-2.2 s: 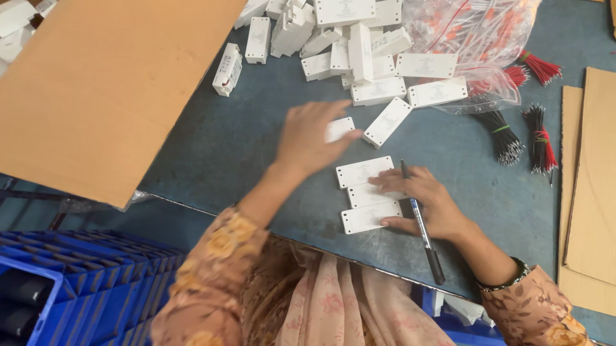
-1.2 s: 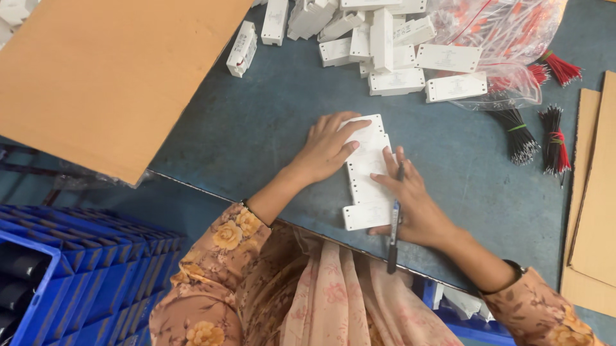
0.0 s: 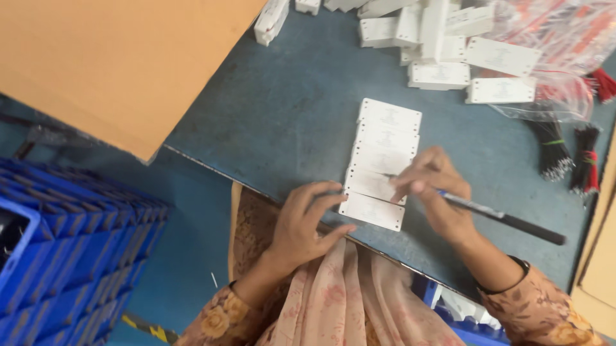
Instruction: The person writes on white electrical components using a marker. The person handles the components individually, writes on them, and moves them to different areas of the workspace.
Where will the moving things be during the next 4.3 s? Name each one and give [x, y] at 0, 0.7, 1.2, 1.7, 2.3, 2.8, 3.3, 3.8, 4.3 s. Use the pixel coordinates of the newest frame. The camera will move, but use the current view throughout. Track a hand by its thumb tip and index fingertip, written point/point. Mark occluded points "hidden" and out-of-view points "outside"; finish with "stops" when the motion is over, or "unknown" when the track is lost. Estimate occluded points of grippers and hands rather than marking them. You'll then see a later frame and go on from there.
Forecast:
black marker: [481, 210] [433, 207] [420, 201] [418, 201] [421, 200] [423, 200] [424, 199] [424, 195] [423, 187]
white electrical component: [372, 210] [356, 183] [343, 176] [341, 176] [344, 175] [346, 175] stops
left hand: [353, 230]/[342, 197] [339, 190]/[335, 185] [335, 185]/[327, 180] [333, 187]/[326, 181] [335, 186]/[330, 179] [335, 186]/[330, 180] [337, 186]/[331, 179] [338, 186]/[333, 180] [342, 188]/[335, 179]
right hand: [419, 189]/[403, 185] [359, 197]/[365, 193] [351, 192]/[359, 189] [350, 194]/[357, 190] [353, 196]/[360, 191] [353, 193]/[362, 189] [354, 190]/[363, 186] [357, 186]/[366, 182] [356, 184]/[366, 180]

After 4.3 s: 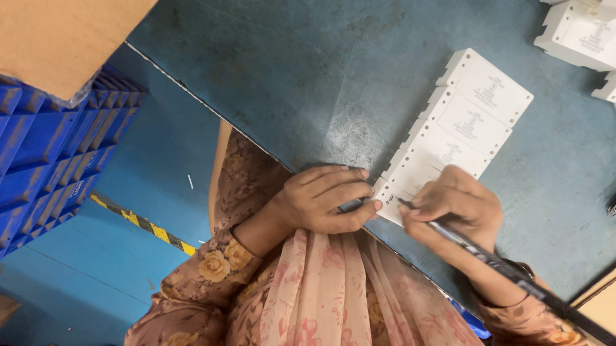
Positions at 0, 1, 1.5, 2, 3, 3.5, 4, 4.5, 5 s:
black marker: [501, 269] [524, 242] [524, 241] [521, 239] [527, 241] [533, 237] [532, 241] [568, 202] [562, 198]
white electrical component: [399, 204] [412, 206] [413, 205] [411, 205] [415, 206] [419, 207] [418, 208] [434, 203] [438, 191]
white electrical component: [418, 179] [421, 178] [422, 177] [420, 177] [426, 177] [428, 177] [430, 177] [447, 176] [452, 165]
left hand: [380, 214]/[376, 203] [401, 216]/[399, 166] [401, 216]/[398, 166] [401, 216]/[397, 167] [405, 217]/[400, 168] [406, 215]/[403, 168] [407, 217]/[403, 168] [433, 236]/[428, 145] [438, 215]/[429, 129]
right hand: [401, 212]/[418, 216] [418, 184]/[435, 187] [418, 184]/[435, 187] [418, 186]/[433, 186] [424, 182]/[441, 184] [431, 184]/[447, 186] [429, 183]/[445, 187] [461, 159]/[479, 157] [453, 155]/[471, 152]

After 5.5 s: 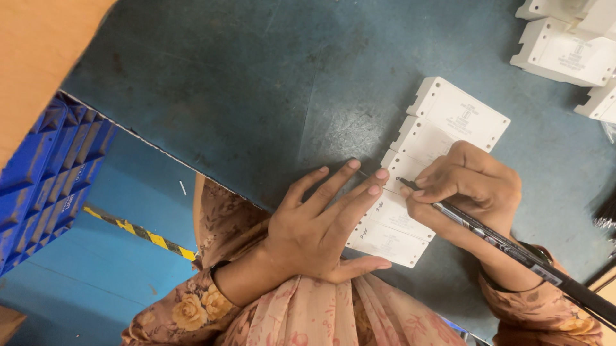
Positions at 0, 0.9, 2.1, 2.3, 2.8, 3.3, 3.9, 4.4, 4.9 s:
black marker: [506, 249] [511, 247] [514, 244] [523, 233] [542, 214] [536, 208] stops
white electrical component: [387, 243] [387, 243] [387, 243] [387, 243] [402, 244] [397, 240] stops
white electrical component: [400, 215] [400, 215] [400, 215] [400, 215] [415, 216] stops
left hand: [391, 263]/[371, 186] [392, 260]/[371, 185] [390, 253]/[372, 183] [394, 262]/[372, 180] [421, 254]/[405, 152] [420, 255]/[398, 150] [421, 254]/[397, 148] [419, 253]/[396, 147] [421, 248]/[394, 143]
right hand: [409, 199]/[423, 197] [413, 197]/[429, 198] [415, 188]/[431, 192] [429, 191]/[448, 191] [436, 167]/[452, 163] [434, 165]/[449, 163] [439, 170]/[452, 164] [438, 160]/[457, 160] [438, 160]/[457, 160]

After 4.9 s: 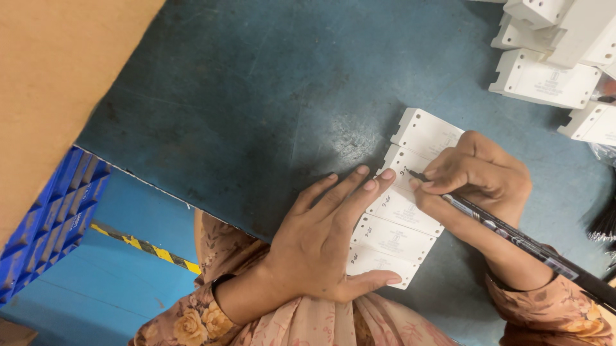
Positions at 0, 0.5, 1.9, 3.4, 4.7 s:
black marker: [510, 235] [512, 236] [537, 192] [538, 188] outside
white electrical component: [381, 265] [381, 265] [381, 265] [381, 265] [388, 298]
white electrical component: [395, 239] [395, 239] [395, 239] [395, 239] [399, 266]
white electrical component: [407, 209] [407, 209] [407, 209] [407, 209] [413, 232]
white electrical component: [420, 173] [419, 173] [428, 171] [428, 171] [447, 229]
white electrical component: [439, 138] [439, 138] [441, 135] [441, 135] [454, 176]
left hand: [400, 280]/[368, 185] [399, 280]/[369, 184] [419, 242]/[393, 140] [419, 242]/[391, 139] [417, 307]/[400, 191]
right hand: [417, 189]/[434, 191] [419, 185]/[435, 188] [434, 155]/[449, 150] [440, 151]/[456, 148] outside/[570, 179]

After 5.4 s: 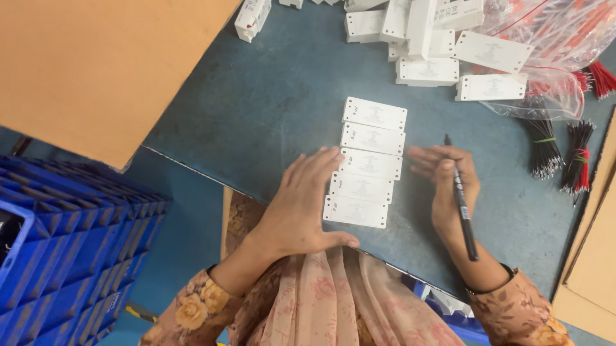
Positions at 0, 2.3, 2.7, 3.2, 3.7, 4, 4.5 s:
black marker: [461, 200] [459, 189] [445, 182] [433, 182] [462, 167] [479, 198] [410, 234]
white electrical component: hidden hidden hidden [450, 116] [453, 131] [463, 152] [381, 232]
white electrical component: hidden hidden hidden hidden [350, 134] [357, 137] [342, 183]
white electrical component: hidden hidden hidden [401, 147] [375, 144] stops
white electrical component: hidden outside outside [406, 114] [410, 125] stops
white electrical component: hidden hidden hidden [395, 80] [359, 44] stops
white labelled electrical component: hidden hidden hidden [329, 64] [271, 45] [273, 53] [273, 53]
white labelled electrical component: hidden hidden hidden [304, 80] [250, 65] [252, 70] [252, 70]
left hand: [358, 248]/[339, 159] [378, 5]/outside outside [405, 119]/[404, 66] [348, 90]/[343, 35] [348, 169]/[360, 124] [349, 182]/[350, 154]
right hand: [448, 162]/[435, 150] [438, 152]/[421, 155] [419, 149]/[411, 155] [396, 175]/[439, 142] [439, 151]/[467, 136] [460, 167]/[488, 155] [385, 218]/[408, 205]

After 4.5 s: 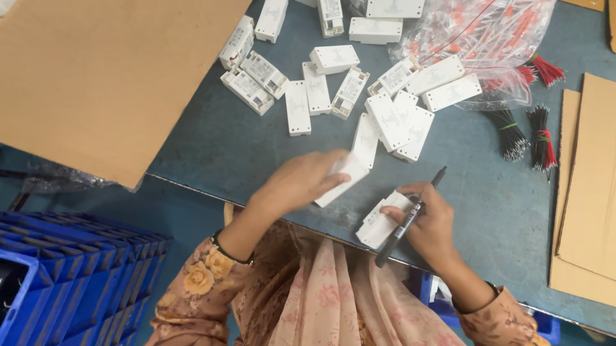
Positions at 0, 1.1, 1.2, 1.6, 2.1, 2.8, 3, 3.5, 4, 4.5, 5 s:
black marker: [410, 217] [407, 227] [406, 229] [407, 224] [408, 232] [474, 230] [462, 207] [422, 213] [431, 156] [421, 124] [420, 168]
white electrical component: [384, 220] [382, 211] [382, 212] [383, 213] [380, 218] [393, 216] [395, 217] [355, 207] [344, 205] stops
white electrical component: [342, 180] [367, 193] stops
white electrical component: [365, 141] [374, 167] [377, 170] [377, 170] [377, 170] [351, 175] [352, 176] [338, 164] stops
white electrical component: [388, 120] [388, 120] [388, 120] [382, 119] [375, 152] [354, 144] stops
white electrical component: [402, 106] [402, 106] [402, 106] [402, 106] [402, 106] [423, 164] [417, 164] [402, 186] [397, 187] stops
white electrical component: [414, 134] [414, 134] [414, 134] [414, 134] [414, 134] [430, 185] [427, 185] [407, 208] stops
white electrical component: [395, 78] [395, 78] [395, 78] [395, 78] [395, 78] [395, 78] [395, 78] [395, 78] [395, 78] [405, 103] [398, 164]
white electrical component: [349, 92] [349, 92] [349, 92] [349, 92] [349, 92] [349, 92] [349, 92] [349, 92] [349, 92] [355, 84] [406, 107]
left hand: [348, 176]/[345, 152] [364, 164]/[372, 148] [370, 148]/[386, 121] [371, 136]/[380, 106] [409, 157]/[390, 105] [414, 232]/[425, 174] [400, 245]/[406, 190] [354, 223]/[368, 177] [317, 154]/[306, 114] [357, 101]/[354, 72] [405, 87]/[406, 100]
right hand: [385, 206]/[404, 191] [380, 226]/[394, 204] [379, 228]/[393, 204] [380, 229]/[390, 204] [378, 235]/[392, 207] [434, 221]/[469, 193] [428, 220]/[445, 170] [399, 228]/[402, 182] [406, 150]/[418, 113] [403, 124]/[402, 90] [408, 161]/[405, 143]

